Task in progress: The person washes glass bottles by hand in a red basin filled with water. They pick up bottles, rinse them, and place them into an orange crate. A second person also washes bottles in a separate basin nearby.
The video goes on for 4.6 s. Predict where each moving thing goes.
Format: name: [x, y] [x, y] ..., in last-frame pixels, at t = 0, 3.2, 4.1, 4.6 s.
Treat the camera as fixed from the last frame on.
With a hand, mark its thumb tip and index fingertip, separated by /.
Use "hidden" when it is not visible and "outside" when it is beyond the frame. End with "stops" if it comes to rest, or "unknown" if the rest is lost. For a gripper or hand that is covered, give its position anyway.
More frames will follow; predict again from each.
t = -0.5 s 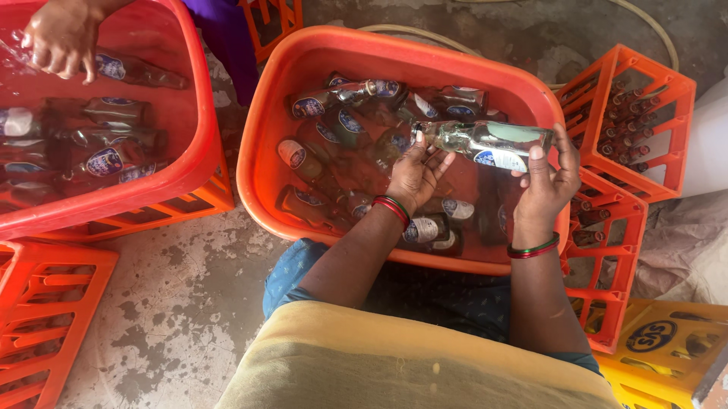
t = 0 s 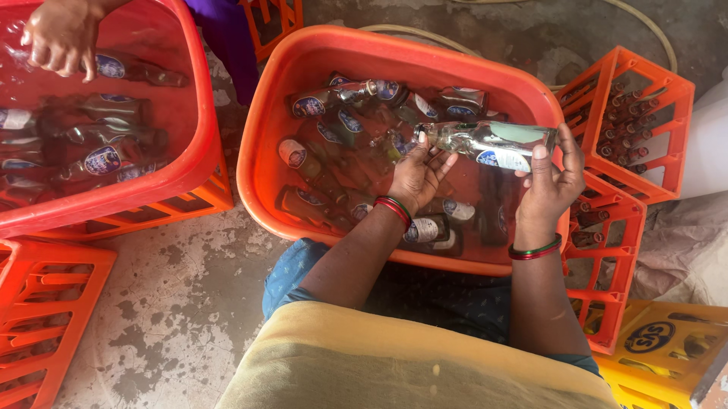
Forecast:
clear glass bottle with blue and white label: [491, 143] [592, 108] [418, 187] [429, 177]
white-bristled bottle brush: hidden hidden [502, 397] [516, 364]
right hand: [541, 145]/[562, 125] [651, 131]/[598, 116] [522, 408]/[521, 407] [471, 388]/[466, 383]

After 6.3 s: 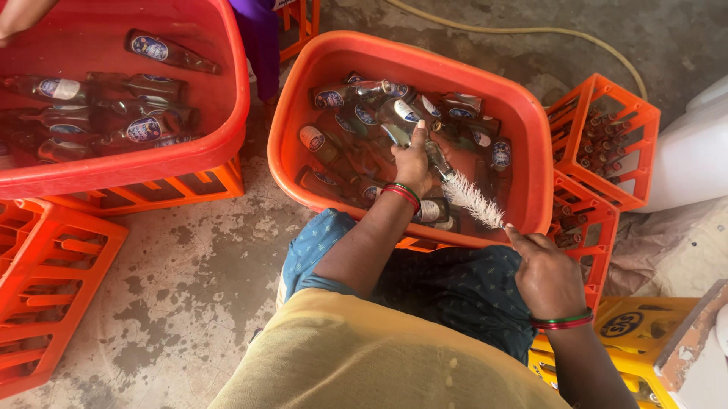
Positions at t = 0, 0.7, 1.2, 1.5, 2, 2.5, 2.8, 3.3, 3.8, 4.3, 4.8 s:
clear glass bottle with blue and white label: [415, 136] [418, 138] [413, 137] [419, 136] [417, 135] [436, 152] [430, 147] [437, 147] [440, 141] [451, 149] [435, 146]
white-bristled bottle brush: [487, 212] [472, 202] [466, 199] [468, 195] [454, 188] [457, 191] [458, 180] [459, 183] [473, 175] [479, 178] [460, 185]
left hand: [418, 121]/[401, 139] [427, 126]/[409, 140] [424, 123]/[406, 136] [428, 125]/[413, 136] [428, 128]/[413, 136] [456, 147]/[437, 150] [450, 149]/[428, 151] [445, 138]/[427, 139] [436, 134]/[416, 115] [425, 125]/[413, 103] [392, 117]/[410, 102]
right hand: [528, 257]/[507, 228] [489, 219]/[481, 206] [484, 223]/[490, 214] [499, 229]/[494, 227] [476, 220]/[470, 228] [474, 214]/[480, 208] [485, 213]/[494, 211] [489, 209]/[483, 212] [513, 198]/[509, 197] [512, 201]/[508, 203] [485, 210]/[480, 216]

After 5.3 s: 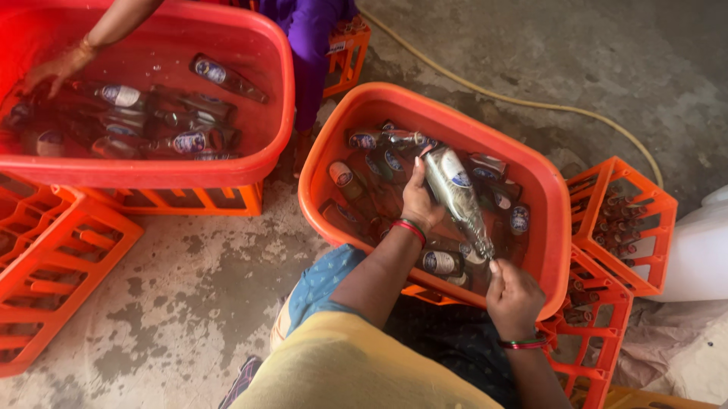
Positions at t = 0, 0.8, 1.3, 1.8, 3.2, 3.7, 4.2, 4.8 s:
clear glass bottle with blue and white label: [457, 197] [453, 206] [450, 202] [452, 198] [455, 212] [470, 201] [471, 211] [467, 197]
white-bristled bottle brush: [475, 233] [471, 241] [464, 242] [468, 244] [485, 227] [510, 211] [507, 224] [524, 230]
left hand: [414, 160]/[443, 155] [416, 167]/[443, 164] [419, 162]/[453, 164] [443, 161]/[435, 164] [446, 181]/[421, 205] [464, 177]/[461, 188] [462, 184]/[469, 190] [456, 174]/[424, 179]
right hand: [494, 266]/[495, 265] [488, 268]/[485, 269] [481, 263]/[474, 270] [485, 271]/[478, 281] [513, 240]/[512, 246] [539, 215]/[539, 214] [544, 224]/[537, 222] [599, 253]/[603, 241]

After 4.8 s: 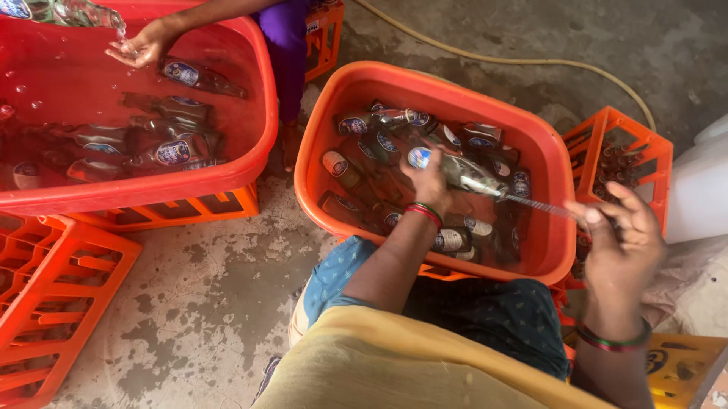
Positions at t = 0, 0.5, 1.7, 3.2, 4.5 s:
clear glass bottle with blue and white label: [457, 172] [443, 174] [433, 176] [416, 185] [458, 183]
white-bristled bottle brush: [518, 200] [455, 224] [456, 227] [567, 348] hidden
left hand: [443, 150]/[412, 159] [453, 153]/[429, 137] [448, 155]/[426, 145] [406, 156]/[414, 164] [420, 154]/[422, 155]
right hand: [595, 214]/[598, 201] [465, 241]/[460, 247] [466, 252]/[467, 267] [589, 380]/[588, 371] [470, 205]/[465, 170]

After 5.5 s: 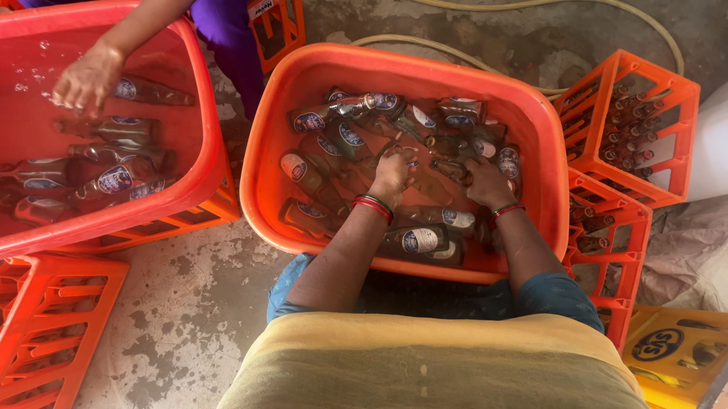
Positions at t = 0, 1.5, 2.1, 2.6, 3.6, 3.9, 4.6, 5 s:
clear glass bottle with blue and white label: [453, 170] [457, 151] [490, 131] [508, 117] [470, 146] [479, 135] [494, 124] [510, 124]
left hand: [414, 152]/[413, 152] [428, 139]/[423, 118] [417, 136]/[421, 137] [429, 129]/[444, 137] [408, 123]/[415, 119] [409, 120]/[417, 122] [422, 122]/[427, 124] [435, 131]/[441, 135]
right hand: [466, 189]/[463, 162] [486, 153]/[466, 152] [537, 126]/[538, 121] [568, 118]/[567, 94] [502, 159]/[519, 136] [509, 157]/[546, 123] [544, 150]/[593, 104] [562, 143]/[605, 104]

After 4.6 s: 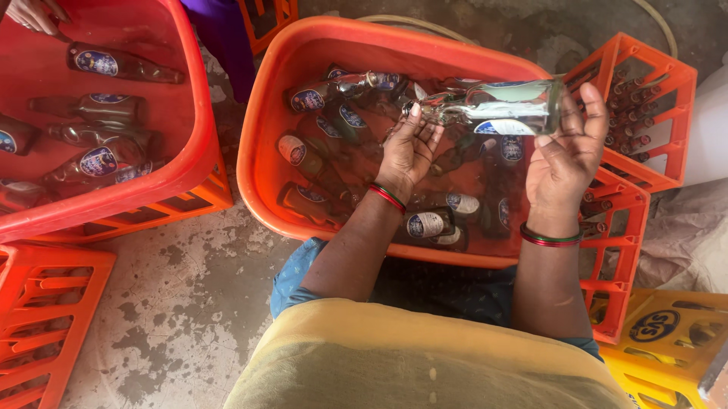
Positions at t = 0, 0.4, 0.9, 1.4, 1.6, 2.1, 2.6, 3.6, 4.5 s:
clear glass bottle with blue and white label: [489, 109] [506, 109] [533, 114] [513, 79] [537, 77] [567, 81] [554, 91] [624, 194] [572, 210]
left hand: [415, 108]/[420, 110] [429, 118]/[435, 121] [455, 139]/[456, 140] [442, 54]/[444, 31] [450, 21]/[458, 21] [443, 35]/[455, 45] [439, 89]/[447, 45] [641, 205]/[641, 171] [436, 183]/[432, 170]
right hand: [540, 134]/[590, 87] [558, 127]/[603, 87] [582, 118]/[625, 84] [615, 104]/[571, 89] [635, 106]/[575, 93] [652, 135]/[627, 104] [644, 142]/[669, 120] [595, 219]/[652, 189] [552, 211]/[571, 211]

